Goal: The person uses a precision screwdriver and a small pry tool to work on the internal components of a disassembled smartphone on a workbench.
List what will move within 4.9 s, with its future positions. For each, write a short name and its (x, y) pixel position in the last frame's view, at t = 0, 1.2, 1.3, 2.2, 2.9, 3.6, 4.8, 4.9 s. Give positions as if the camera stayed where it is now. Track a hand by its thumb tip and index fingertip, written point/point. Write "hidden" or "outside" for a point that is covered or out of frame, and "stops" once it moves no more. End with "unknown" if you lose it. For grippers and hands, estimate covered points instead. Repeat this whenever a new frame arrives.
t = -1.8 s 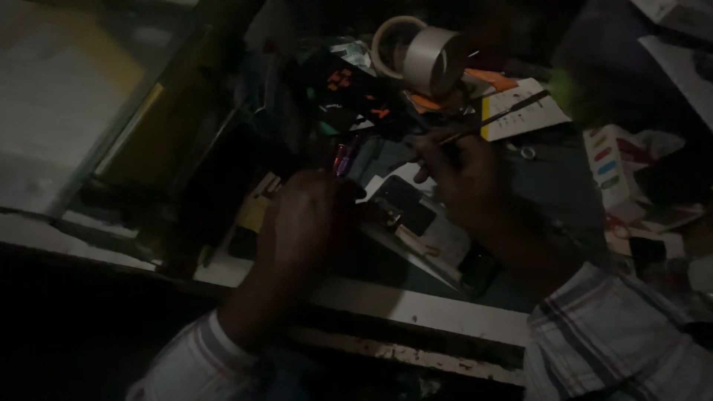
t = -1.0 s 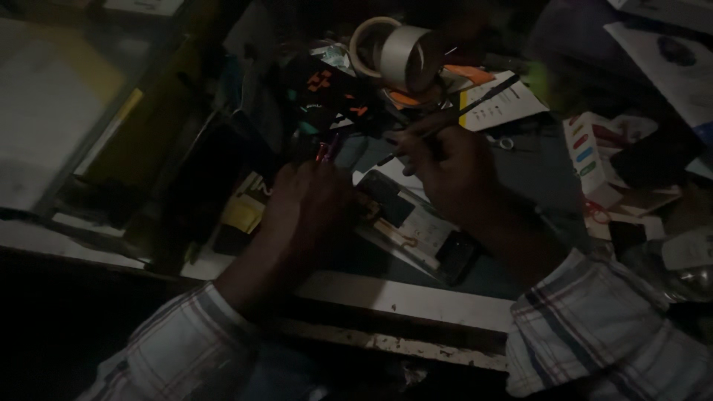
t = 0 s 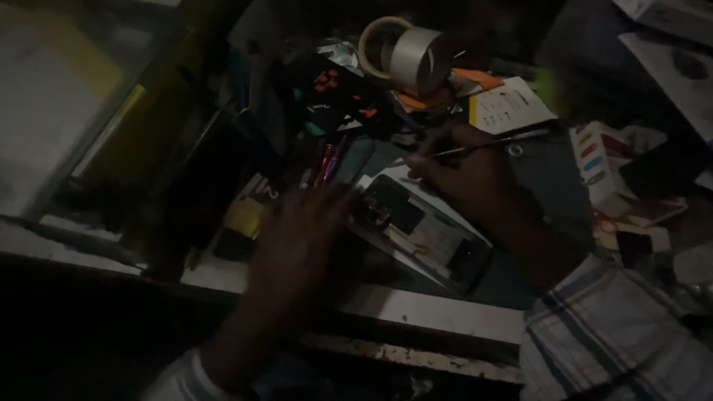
thin metal pry tool: (468, 148) (467, 155) (467, 156) (459, 162) (455, 165) (467, 163) (428, 141) (427, 139)
left hand: (350, 234)/(356, 181) (423, 317)/(383, 218) (421, 316)/(382, 218) (420, 322)/(381, 222) (420, 319)/(383, 219) (415, 311)/(385, 219) (398, 303)/(398, 246) (395, 299)/(397, 249)
right hand: (410, 161)/(422, 154) (419, 169)/(420, 170) (415, 170)/(418, 170) (409, 173)/(409, 174) (407, 178)/(409, 178) (419, 177)/(420, 176) (401, 176)/(403, 171) (401, 175)/(404, 171)

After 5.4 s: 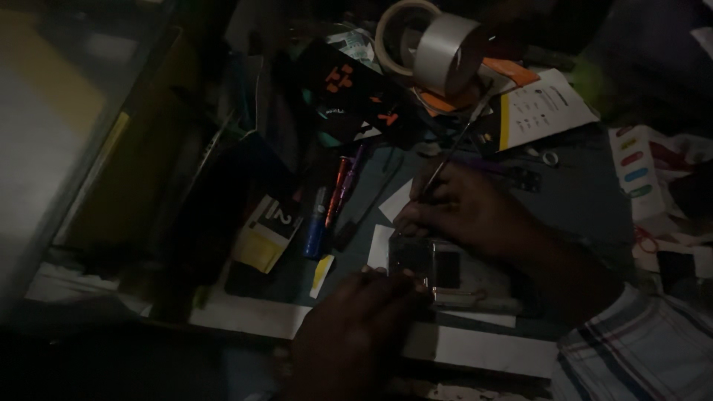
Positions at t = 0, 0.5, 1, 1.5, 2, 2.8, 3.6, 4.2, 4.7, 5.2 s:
thin metal pry tool: (443, 163) (433, 166) (434, 165) (441, 167) (441, 168) (435, 167) (431, 171) stops
left hand: (408, 327)/(421, 290) (405, 319)/(420, 291) (401, 322)/(416, 289) (402, 320)/(421, 292) (408, 321)/(424, 288) (431, 356)/(434, 308) (431, 355)/(431, 303) (429, 355)/(430, 303) (435, 358)/(431, 303) (437, 362)/(430, 305)
right hand: (410, 210)/(413, 202) (408, 210)/(410, 199) (405, 209)/(410, 199) (406, 209)/(413, 198) (407, 207)/(413, 197) (404, 214)/(410, 203) (402, 216)/(410, 204) (401, 217)/(410, 208) (398, 222)/(405, 210) (398, 222)/(405, 210)

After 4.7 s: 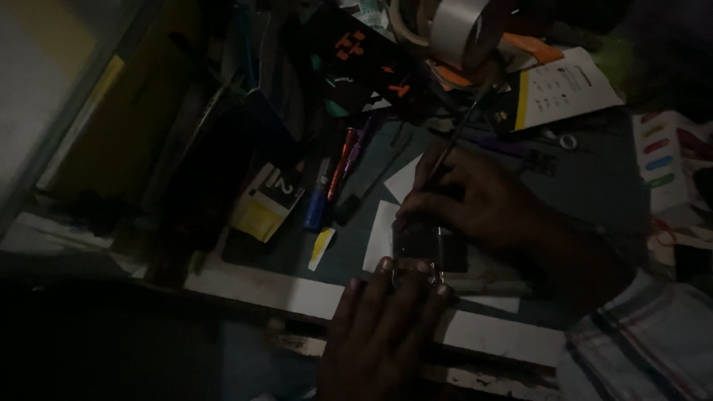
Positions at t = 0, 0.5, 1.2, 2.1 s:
left hand: (437, 341)/(437, 286) (439, 344)/(435, 288) (439, 354)/(430, 281) (389, 251)/(388, 222)
right hand: (409, 200)/(417, 188) (408, 201)/(417, 188) (418, 187)/(423, 177) (418, 184)/(424, 173)

